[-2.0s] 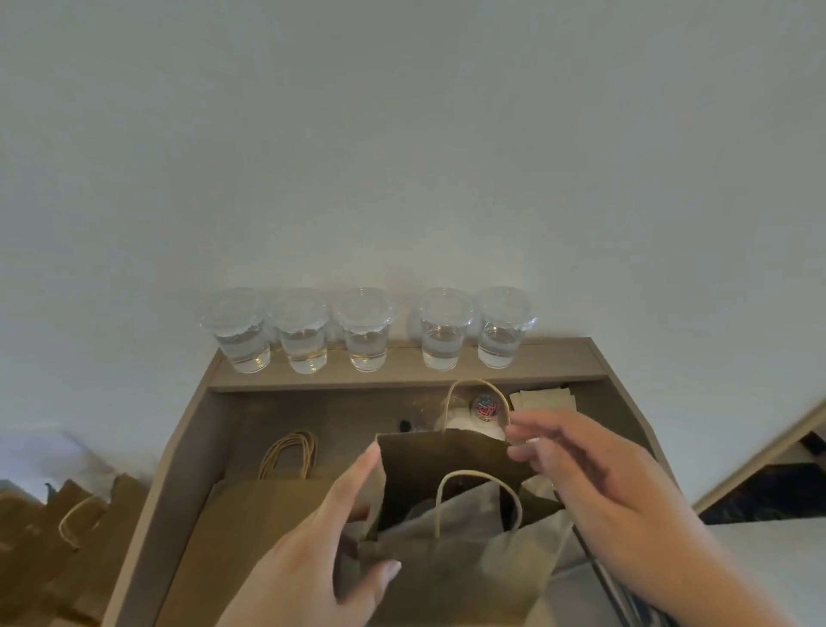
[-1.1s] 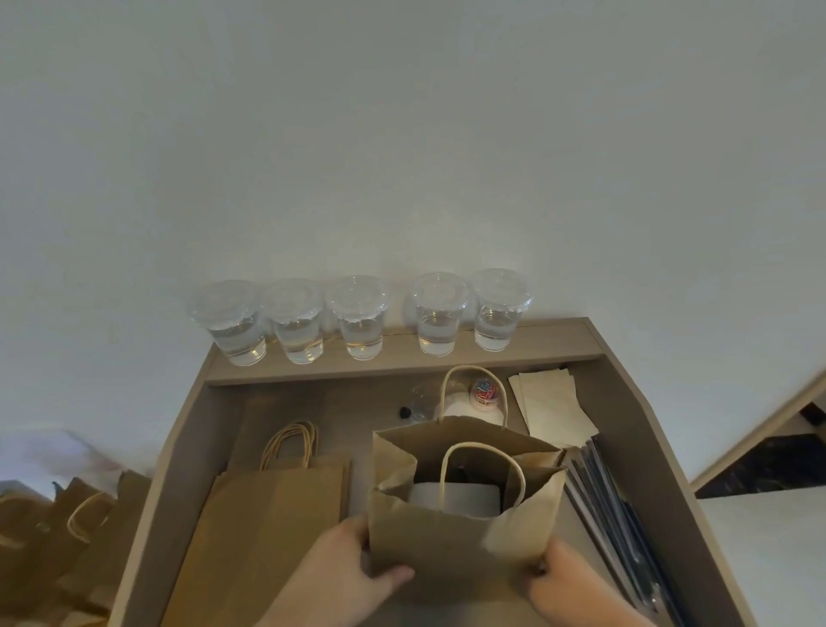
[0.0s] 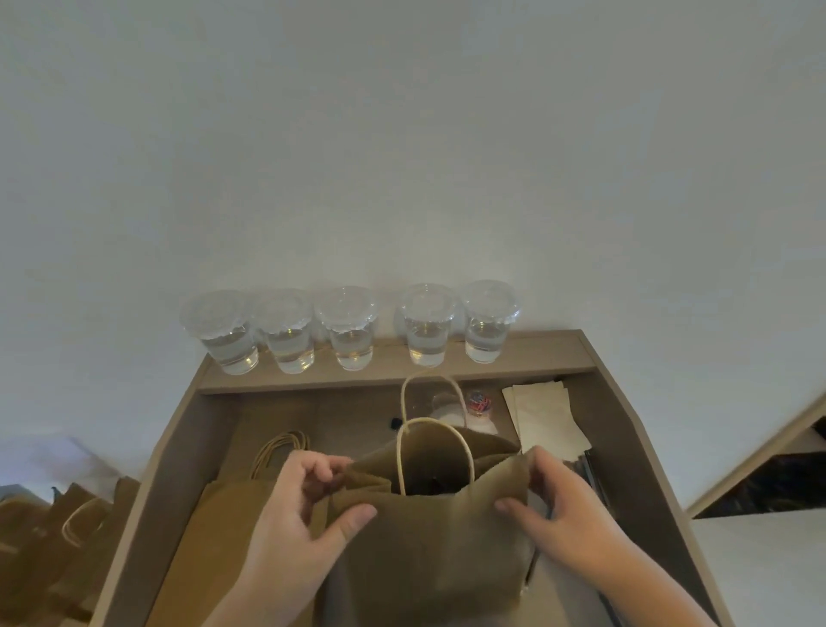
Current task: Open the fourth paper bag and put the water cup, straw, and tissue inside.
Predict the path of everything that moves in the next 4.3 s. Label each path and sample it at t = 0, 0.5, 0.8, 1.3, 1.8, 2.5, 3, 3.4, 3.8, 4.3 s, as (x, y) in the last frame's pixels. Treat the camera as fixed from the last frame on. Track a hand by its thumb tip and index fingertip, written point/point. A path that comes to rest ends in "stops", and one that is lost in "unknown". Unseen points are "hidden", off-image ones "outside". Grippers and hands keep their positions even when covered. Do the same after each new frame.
brown paper bag with handles: (432, 530) (438, 527) (439, 521) (450, 509) (425, 494) (429, 527) (429, 527) (429, 527) (432, 553) (426, 567)
pink paper clip: hidden hidden hidden hidden hidden (439, 423) (401, 419) (411, 404) (431, 459) hidden
left hand: (370, 512)/(340, 479) (392, 487)/(395, 484) (391, 473)/(392, 477) (394, 501)/(389, 487) (387, 490)/(393, 477) (350, 409)/(388, 456) (406, 422)/(407, 424) (370, 402)/(401, 403) (433, 500)/(416, 468) (423, 494)/(415, 498)
right hand: (491, 508)/(498, 474) (485, 497)/(473, 483) (537, 410)/(492, 443) (479, 404)/(480, 409) (483, 400)/(485, 412) (442, 426)/(435, 421) (402, 425)/(403, 424) (420, 399)/(424, 406) (426, 462)/(442, 466) (414, 490)/(427, 495)

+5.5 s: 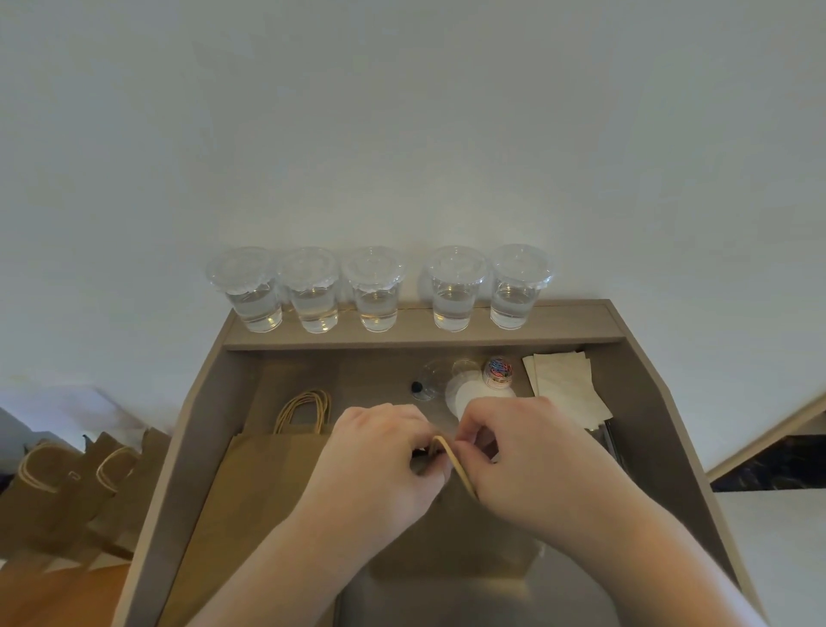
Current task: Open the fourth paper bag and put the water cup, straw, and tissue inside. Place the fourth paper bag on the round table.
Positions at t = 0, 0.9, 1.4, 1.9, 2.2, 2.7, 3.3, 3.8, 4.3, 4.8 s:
brown paper bag with handles: (452, 520) (450, 510) (457, 491) outside outside hidden outside outside (33, 542) (152, 470)
pink paper clip: hidden (453, 447) (470, 433) (330, 619) outside hidden outside hidden hidden hidden
left hand: (456, 446)/(447, 457) (431, 448)/(443, 431) (408, 435)/(422, 415) unknown
right hand: (456, 441)/(459, 444) (451, 440)/(470, 455) (527, 458)/(515, 447) unknown

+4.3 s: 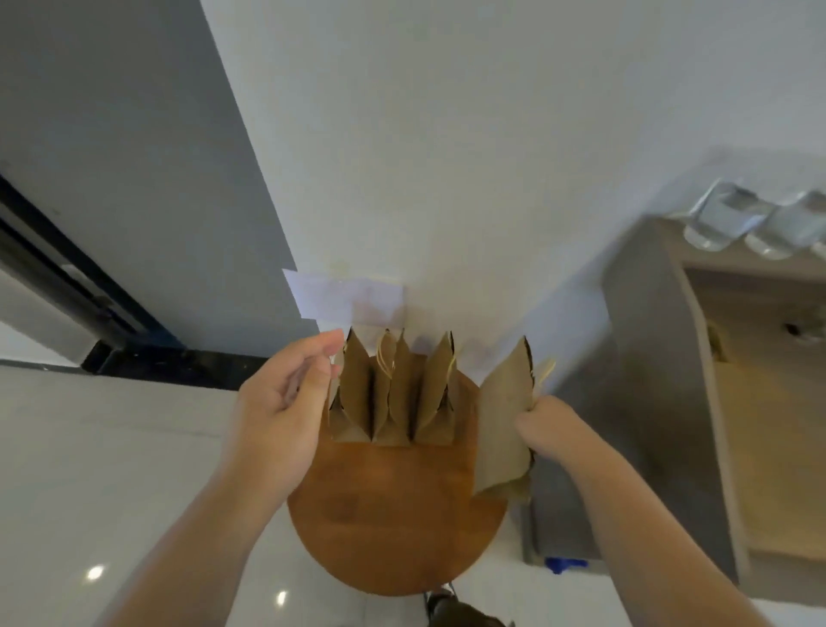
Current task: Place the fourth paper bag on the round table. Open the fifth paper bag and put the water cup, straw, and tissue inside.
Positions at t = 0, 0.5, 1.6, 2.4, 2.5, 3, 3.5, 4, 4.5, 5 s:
brown paper bag with handles: (505, 427) (477, 375) (524, 378) stops
brown paper bag with handles: (772, 452) (772, 452) (772, 452) (772, 452) (772, 452) (769, 456) (800, 453) outside outside outside
left hand: (317, 360)/(336, 333) (351, 326)/(366, 306) (510, 394)/(508, 338) (809, 429)/(782, 353) (803, 457)/(773, 385) (776, 459)/(743, 413) (757, 454)/(732, 419) (815, 400)/outside outside outside
right hand: (525, 420)/(527, 433) (489, 374)/(487, 382) (652, 410)/(675, 379) outside outside (781, 440)/(805, 452) (818, 436)/(824, 446) outside outside outside

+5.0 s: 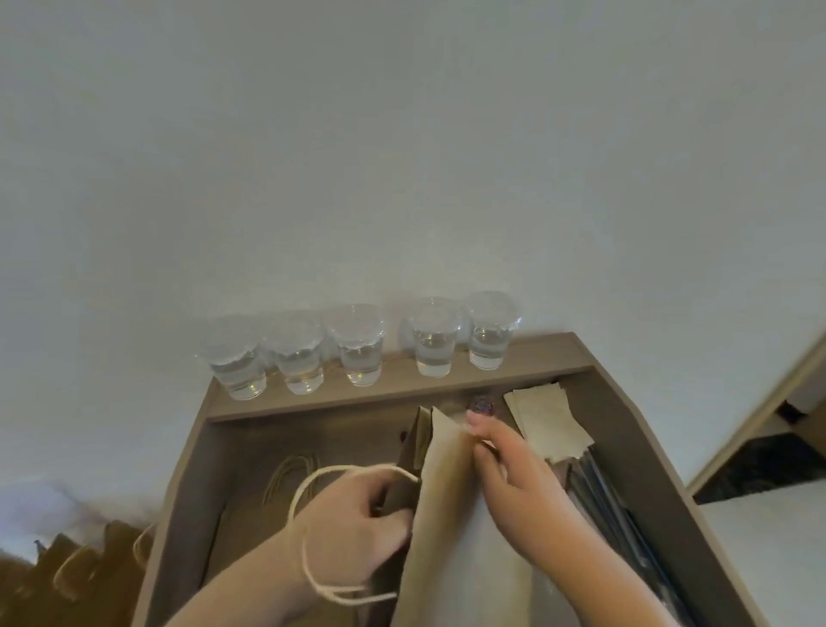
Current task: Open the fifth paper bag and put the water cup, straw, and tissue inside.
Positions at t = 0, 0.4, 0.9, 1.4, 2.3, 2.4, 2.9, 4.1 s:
brown paper bag with handles: (452, 537) (453, 499) (465, 476) (468, 476) (464, 501) (477, 518) (451, 541) (476, 514)
lidded clear plastic water cup: (490, 330) (490, 330) (490, 330) (490, 330) (473, 313) (472, 370) (490, 505) (457, 546)
left hand: (417, 512)/(433, 523) (443, 461)/(464, 426) (334, 442)/(367, 384) (390, 487)/(413, 479) (404, 451)/(413, 467) (414, 451)/(420, 474) (400, 499)/(414, 497) (393, 476)/(413, 429)
right hand: (470, 447)/(450, 433) (444, 472)/(439, 433) (556, 435)/(532, 398) (547, 418)/(512, 399) (473, 325)/(466, 238) (464, 391)/(457, 286) (497, 564)/(466, 451) (580, 438)/(543, 436)

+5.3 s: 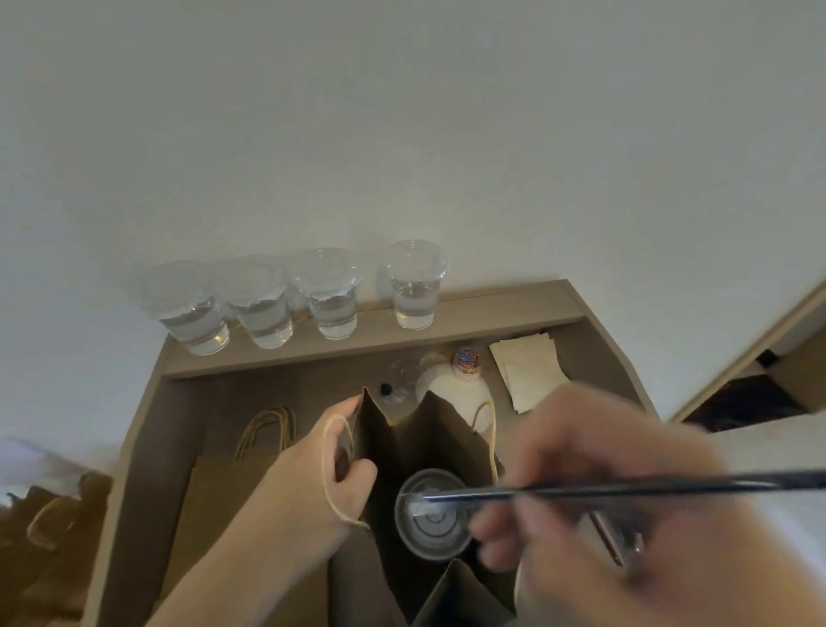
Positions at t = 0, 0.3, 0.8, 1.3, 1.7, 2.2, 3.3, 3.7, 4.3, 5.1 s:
brown paper bag with handles: (426, 517) (401, 517) (422, 508) (434, 504) (456, 494) (465, 469) (465, 469) (465, 469) (460, 496) (455, 487)
white paper tissue: (532, 370) (532, 370) (532, 370) (532, 370) (532, 370) (532, 353) (529, 356) (520, 371) (432, 458) (442, 485)
left hand: (371, 463)/(378, 399) (369, 462)/(363, 405) (347, 463)/(339, 393) (352, 477)/(336, 386) (423, 538)/(411, 417) (410, 434)/(413, 428) (424, 480)/(419, 391) (427, 498)/(410, 395) (416, 511)/(409, 399) (392, 479)/(366, 377)

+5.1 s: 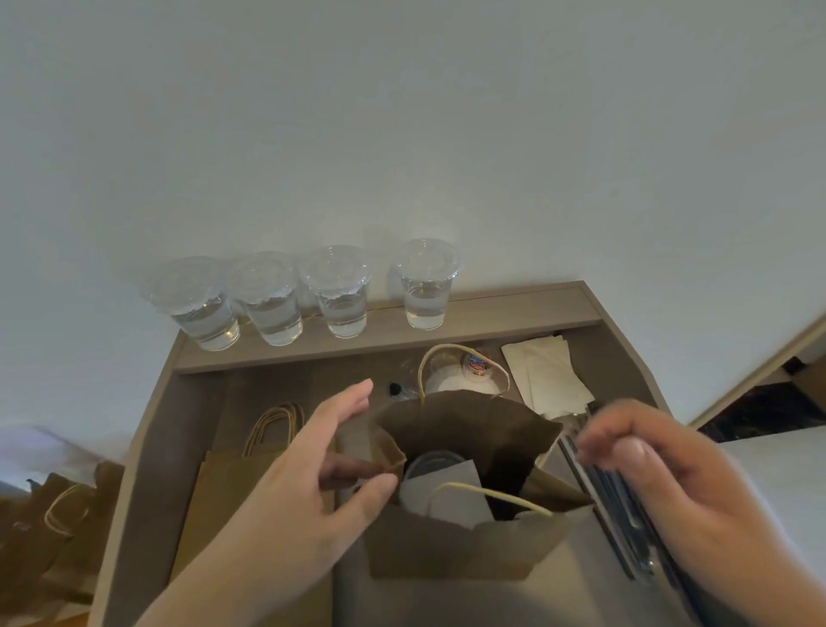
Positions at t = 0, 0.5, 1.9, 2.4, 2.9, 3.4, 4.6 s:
brown paper bag with handles: (462, 498) (457, 497) (464, 484) (454, 477) (464, 484) (461, 484) (465, 539)
left hand: (397, 486)/(373, 380) (394, 555)/(385, 515) (427, 473)/(436, 446) (405, 455)/(412, 440) (415, 449)/(413, 451) (402, 469)/(406, 453) (448, 405)/(452, 406)
right hand: (617, 436)/(570, 430) (509, 547)/(514, 509) (496, 475)/(467, 451) (513, 433)/(503, 464) (492, 366)/(481, 360) (479, 357)/(480, 369) (449, 395)/(442, 389)

